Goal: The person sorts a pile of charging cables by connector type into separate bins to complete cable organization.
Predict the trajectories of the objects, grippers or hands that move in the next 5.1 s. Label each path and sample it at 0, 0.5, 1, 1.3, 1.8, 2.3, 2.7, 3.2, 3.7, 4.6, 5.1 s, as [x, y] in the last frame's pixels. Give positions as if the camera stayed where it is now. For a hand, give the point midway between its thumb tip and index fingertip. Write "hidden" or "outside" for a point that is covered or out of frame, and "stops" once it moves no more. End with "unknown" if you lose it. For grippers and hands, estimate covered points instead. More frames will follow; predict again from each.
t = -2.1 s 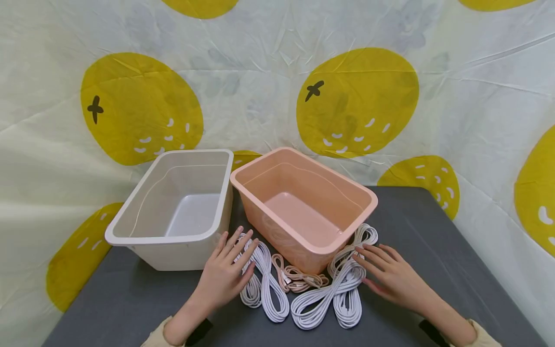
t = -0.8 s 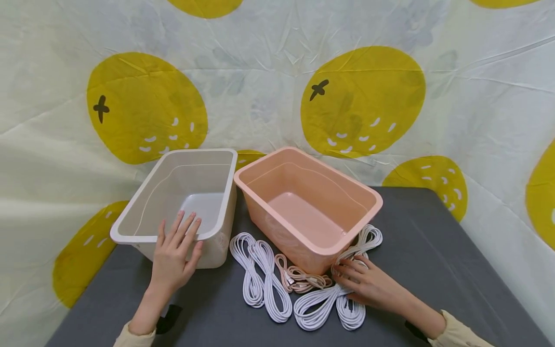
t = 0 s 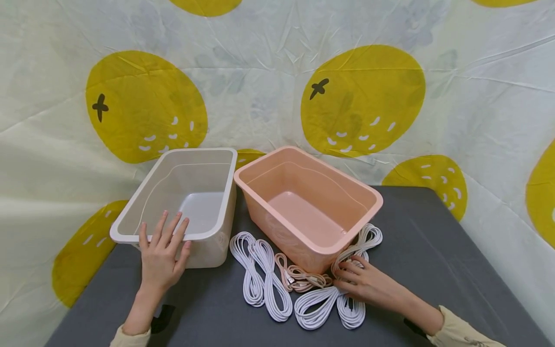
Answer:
coiled white charging cable: [334, 292] [343, 289] [368, 271] [381, 255] [395, 231] [378, 205] [361, 191] [342, 185] [322, 180] [300, 208] [300, 208]
left hand: [192, 231] [193, 231] [194, 232] [192, 231] [174, 226] [150, 222] [146, 218] [147, 219] [159, 220] stops
right hand: [344, 290] [356, 285] [383, 269] [397, 258] [414, 229] [397, 205] [378, 192] [354, 184] [332, 177] [314, 152] [327, 165]

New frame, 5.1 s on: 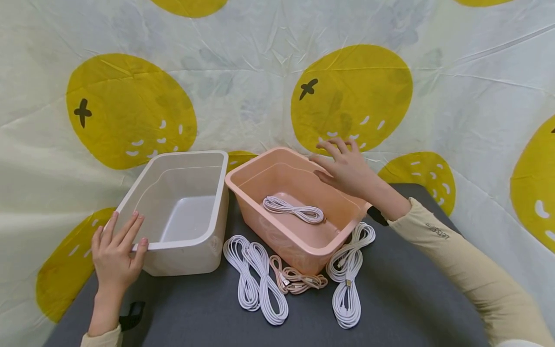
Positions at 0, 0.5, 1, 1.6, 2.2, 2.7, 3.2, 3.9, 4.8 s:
right hand: [319, 165] [330, 182] [350, 208] [359, 236] [363, 260] [362, 270] [360, 262] [360, 257] [363, 253]

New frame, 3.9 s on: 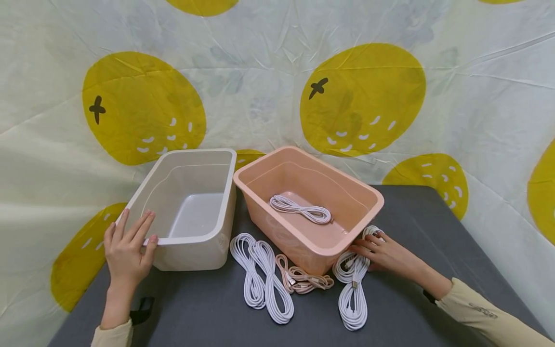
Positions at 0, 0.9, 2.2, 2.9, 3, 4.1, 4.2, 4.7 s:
coiled white charging cable: [357, 250] [366, 254] [394, 245] [419, 221] [422, 217] [398, 181] [391, 179] [363, 172]
right hand: [367, 259] [371, 256] [397, 247] [419, 225] [422, 221] [400, 184] [390, 181] [362, 177]

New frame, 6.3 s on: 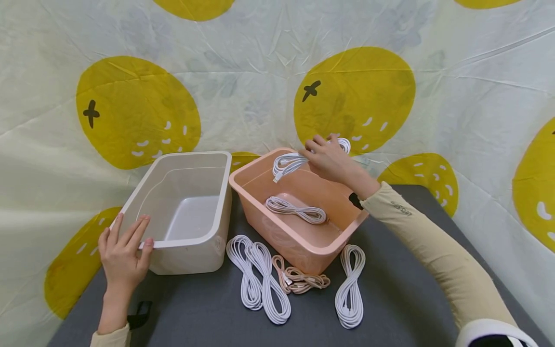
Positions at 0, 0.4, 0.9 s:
coiled white charging cable: [310, 157] [303, 171] [305, 224]

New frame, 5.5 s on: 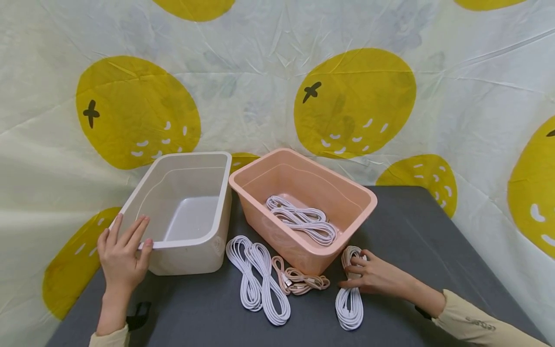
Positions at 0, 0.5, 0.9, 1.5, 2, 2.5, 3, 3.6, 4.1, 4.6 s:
coiled white charging cable: [352, 282] [360, 282] [369, 275] [381, 260] [388, 246] [395, 229] [399, 210] [388, 185] [368, 176] [352, 173]
right hand: [356, 291] [363, 290] [370, 283] [384, 264] [393, 253] [404, 234] [406, 216] [392, 191] [372, 183] [355, 178]

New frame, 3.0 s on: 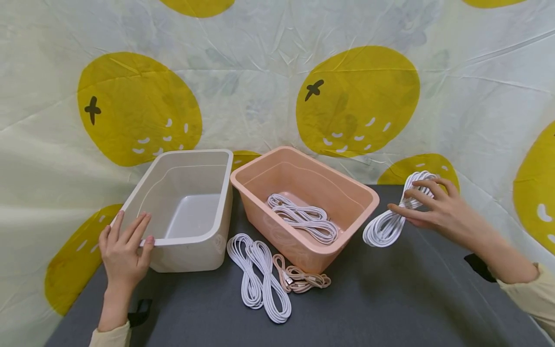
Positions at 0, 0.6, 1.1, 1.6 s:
coiled white charging cable: [402, 208] [391, 183] [371, 174] [354, 171]
right hand: [408, 215] [395, 189] [375, 181] [357, 177]

